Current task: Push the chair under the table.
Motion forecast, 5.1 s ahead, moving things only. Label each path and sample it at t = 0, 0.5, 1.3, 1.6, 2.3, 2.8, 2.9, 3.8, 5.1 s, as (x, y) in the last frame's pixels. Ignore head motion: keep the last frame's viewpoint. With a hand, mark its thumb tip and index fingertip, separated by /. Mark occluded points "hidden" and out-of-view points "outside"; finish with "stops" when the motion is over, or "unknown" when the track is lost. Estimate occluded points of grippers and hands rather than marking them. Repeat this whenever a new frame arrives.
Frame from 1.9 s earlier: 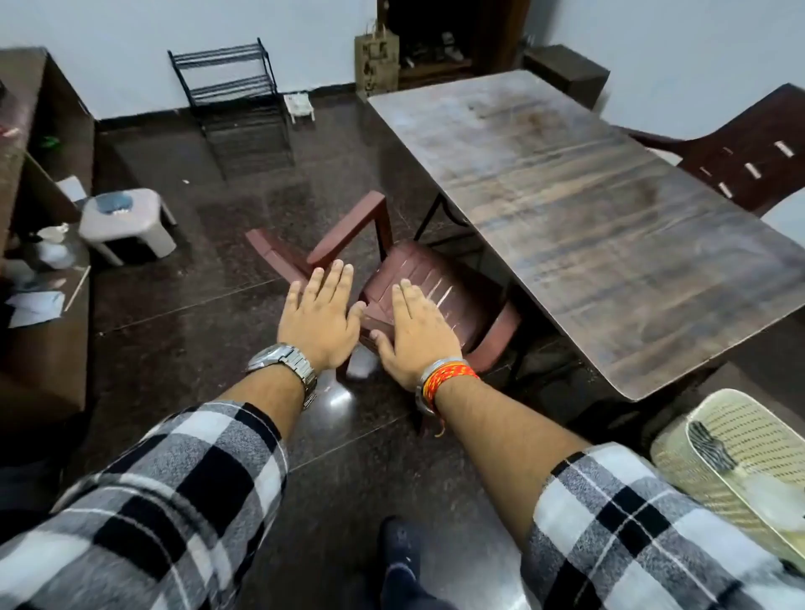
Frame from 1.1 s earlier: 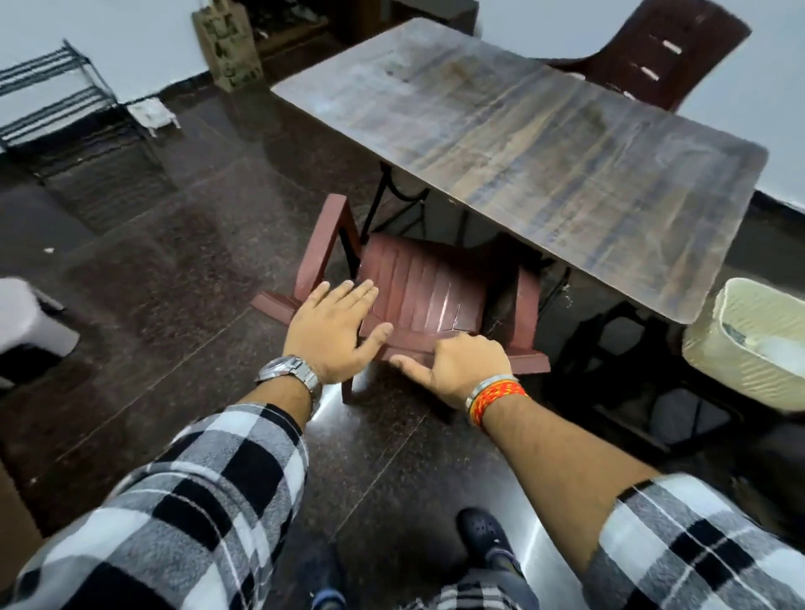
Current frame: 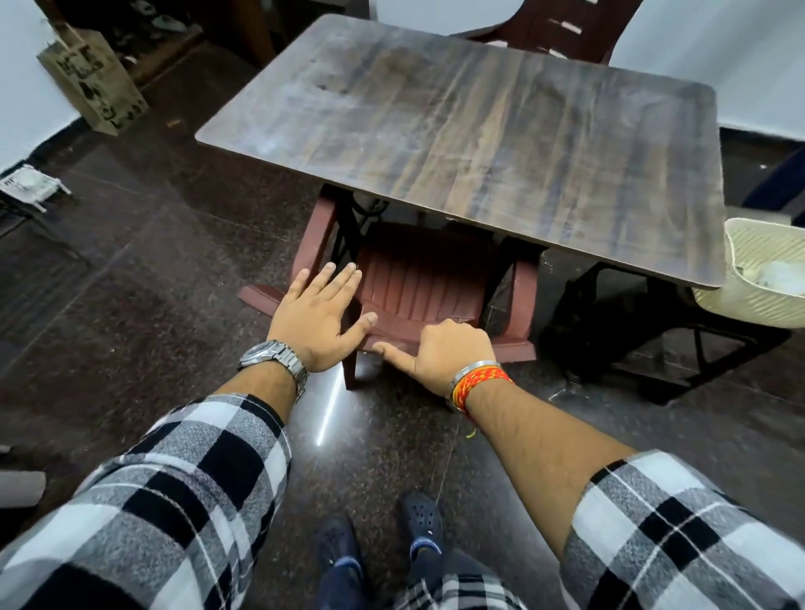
maroon plastic armchair: (405, 302) (397, 281) (385, 280) (390, 275) stops
maroon plastic armchair: (563, 28) (563, 28) (563, 28) (563, 28) (563, 28) (563, 28) (563, 28) (563, 28) (531, 48)
left hand: (371, 313)/(356, 269) (356, 286)/(347, 244) (330, 250)/(323, 204) (271, 173)/(272, 130) (183, 12)/outside outside outside outside outside
right hand: (376, 347)/(437, 362) (355, 315)/(414, 334) (351, 275)/(389, 290) (305, 204)/(340, 208) (226, 62)/(258, 41) (176, 9)/outside outside outside outside

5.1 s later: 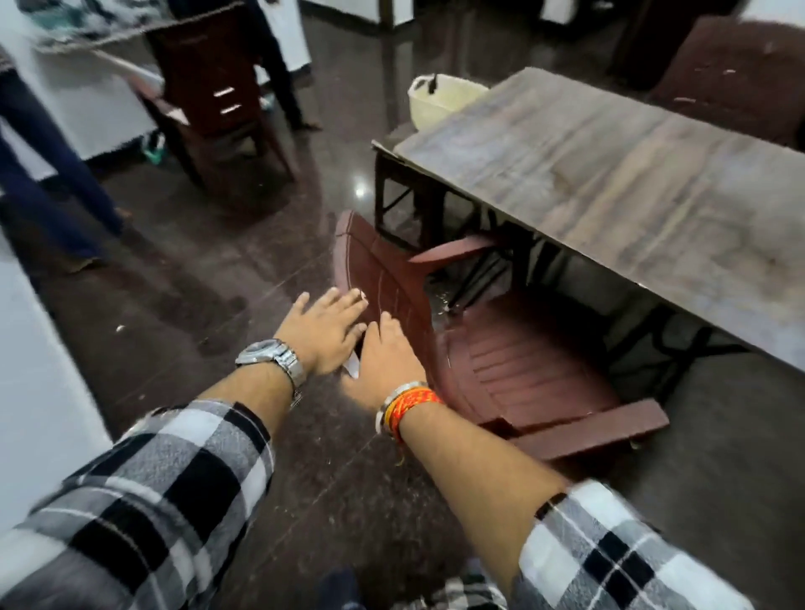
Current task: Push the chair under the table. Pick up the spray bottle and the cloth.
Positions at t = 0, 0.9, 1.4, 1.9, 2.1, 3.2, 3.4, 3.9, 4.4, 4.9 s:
maroon plastic armchair: (472, 352) (503, 351) (529, 358) (543, 351) (552, 346) (557, 356) (557, 356) hidden hidden hidden
left hand: (361, 320)/(364, 293) (466, 384)/(426, 372) (485, 366)/(478, 335) (516, 360)/(505, 319) (532, 354)/(516, 314) (460, 235)/(446, 209) (403, 175)/(395, 159) (381, 89)/(378, 70) (410, 79)/(406, 61) (437, 90)/(436, 74)
right hand: (336, 365)/(373, 323) (452, 411)/(473, 413) (472, 405)/(521, 429) (506, 394)/(559, 429) (522, 387)/(575, 421) (469, 278)/(492, 289) (426, 220)/(446, 223) (392, 108)/(413, 100) (416, 82)/(433, 80) (447, 89)/(459, 89)

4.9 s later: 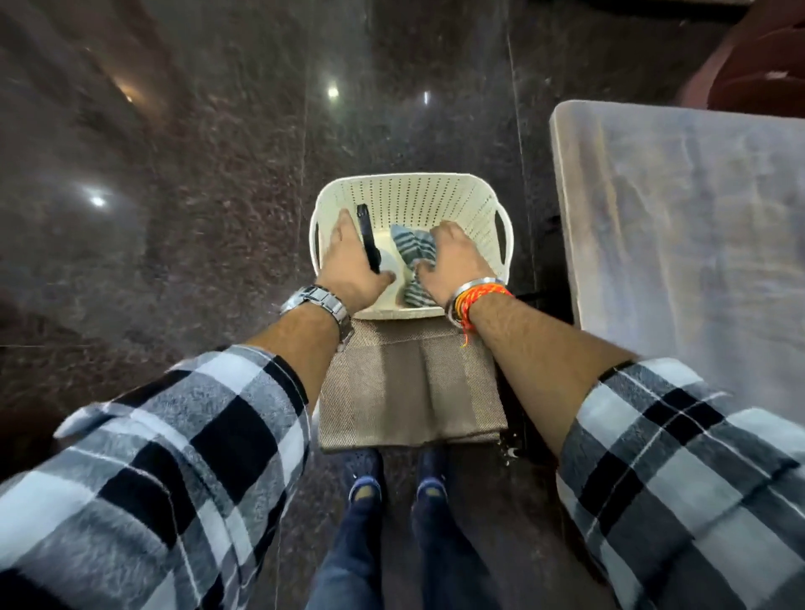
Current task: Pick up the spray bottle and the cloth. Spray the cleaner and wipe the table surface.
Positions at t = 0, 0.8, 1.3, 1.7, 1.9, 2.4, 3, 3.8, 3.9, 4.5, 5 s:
white spray bottle with black nozzle: (375, 262) (399, 248) (604, 342) (662, 346) (725, 364) (763, 331) (636, 285) (689, 311) (685, 316) (707, 409) (675, 511)
striped blue-grey cloth: (415, 258) (444, 225) (762, 309) outside outside outside (701, 129) outside (770, 167) outside (662, 350)
left hand: (395, 274)/(340, 212) (413, 209)/(396, 205) (740, 258)/(691, 276) (786, 266)/(722, 270) outside outside (696, 175)/(679, 180) (746, 208)/(743, 227) (737, 211)/(738, 231) (765, 286)/(760, 302) (762, 396)/(746, 412)
right hand: (421, 261)/(433, 234) (469, 222)/(471, 230) outside outside outside outside (681, 134)/(667, 117) outside (769, 175)/(755, 163) outside (647, 395)/(620, 344)

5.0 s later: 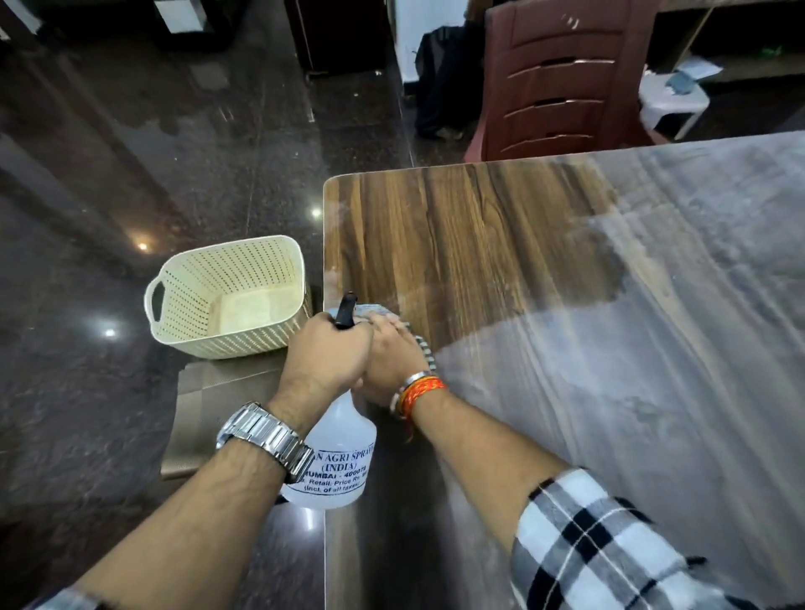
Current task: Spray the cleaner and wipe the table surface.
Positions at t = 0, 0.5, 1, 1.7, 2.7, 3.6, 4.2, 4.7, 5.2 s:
white spray bottle with black nozzle: (333, 434) (289, 517) (341, 597) outside outside (282, 457) (281, 366) (300, 373) (323, 440)
striped blue-grey cloth: (392, 330) (522, 320) (525, 360) (426, 494) (534, 506) (349, 280) (344, 182) (362, 240) (385, 318)
left hand: (358, 325)/(364, 342) (315, 392)/(318, 407) (354, 453)/(357, 463) (376, 551)/(374, 558) outside (283, 343)/(285, 354) (285, 279)/(286, 286) (312, 280)/(312, 290) (346, 326)/(346, 341)
right hand: (350, 358)/(348, 328) (497, 341)/(508, 324) (514, 405)/(511, 368) (398, 548)/(383, 509) (500, 549)/(517, 500) (327, 302)/(316, 284) (336, 191)/(334, 178) unknown

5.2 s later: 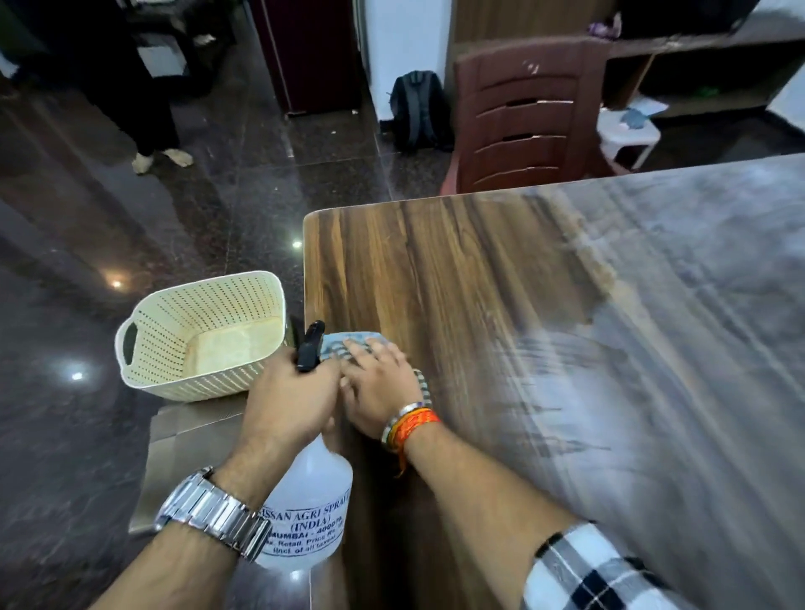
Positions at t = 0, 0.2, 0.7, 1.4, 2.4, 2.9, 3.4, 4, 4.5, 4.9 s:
white spray bottle with black nozzle: (304, 488) (340, 544) outside outside (753, 526) (580, 367) (604, 388) (668, 433) (638, 370) (586, 314)
striped blue-grey cloth: (367, 352) (560, 341) outside outside outside (665, 317) outside (756, 478) outside (611, 292)
left hand: (327, 364)/(327, 379) (355, 408)/(353, 424) outside outside outside/(792, 455) (642, 293)/(610, 305) (658, 319)/(646, 321) (738, 374)/(717, 374) (685, 303)/(673, 312) (611, 258)/(610, 265)
right hand: (347, 384)/(340, 361) (541, 369)/(538, 349) outside outside outside (632, 335)/(633, 322) outside (760, 522)/(722, 472) outside (601, 312)/(581, 297)

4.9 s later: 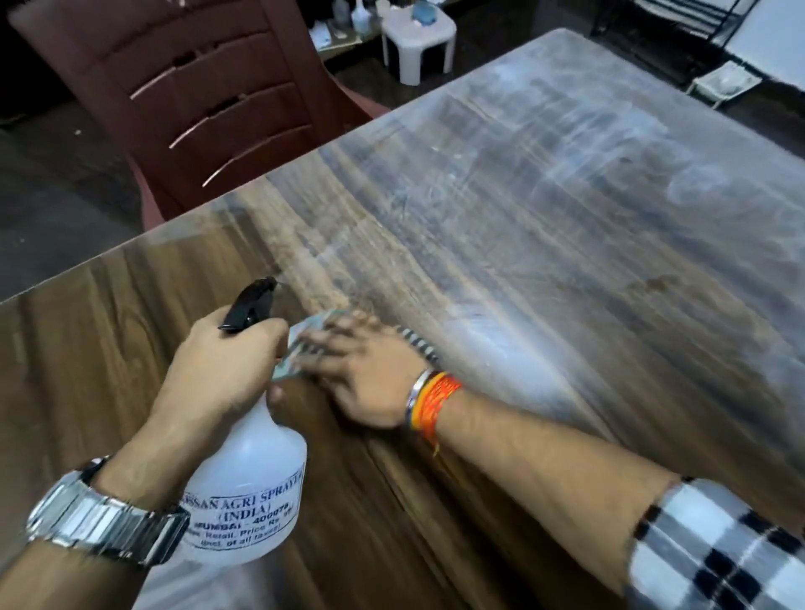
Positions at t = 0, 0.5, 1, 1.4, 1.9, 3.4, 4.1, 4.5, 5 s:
white spray bottle with black nozzle: (241, 465) (243, 375) (152, 385) (145, 389) (139, 469) outside outside outside outside
striped blue-grey cloth: (342, 340) (329, 217) (387, 135) (225, 224) (437, 172) outside outside (799, 433) outside
left hand: (275, 335)/(279, 345) (260, 263)/(272, 270) (167, 273)/(173, 283) (154, 277)/(163, 284) (163, 331)/(165, 343) outside outside outside outside
right hand: (331, 381)/(306, 362) (302, 237)/(303, 222) (378, 146)/(388, 133) (191, 256)/(200, 238) (423, 194)/(429, 175) outside/(525, 609) outside outside/(760, 462) outside

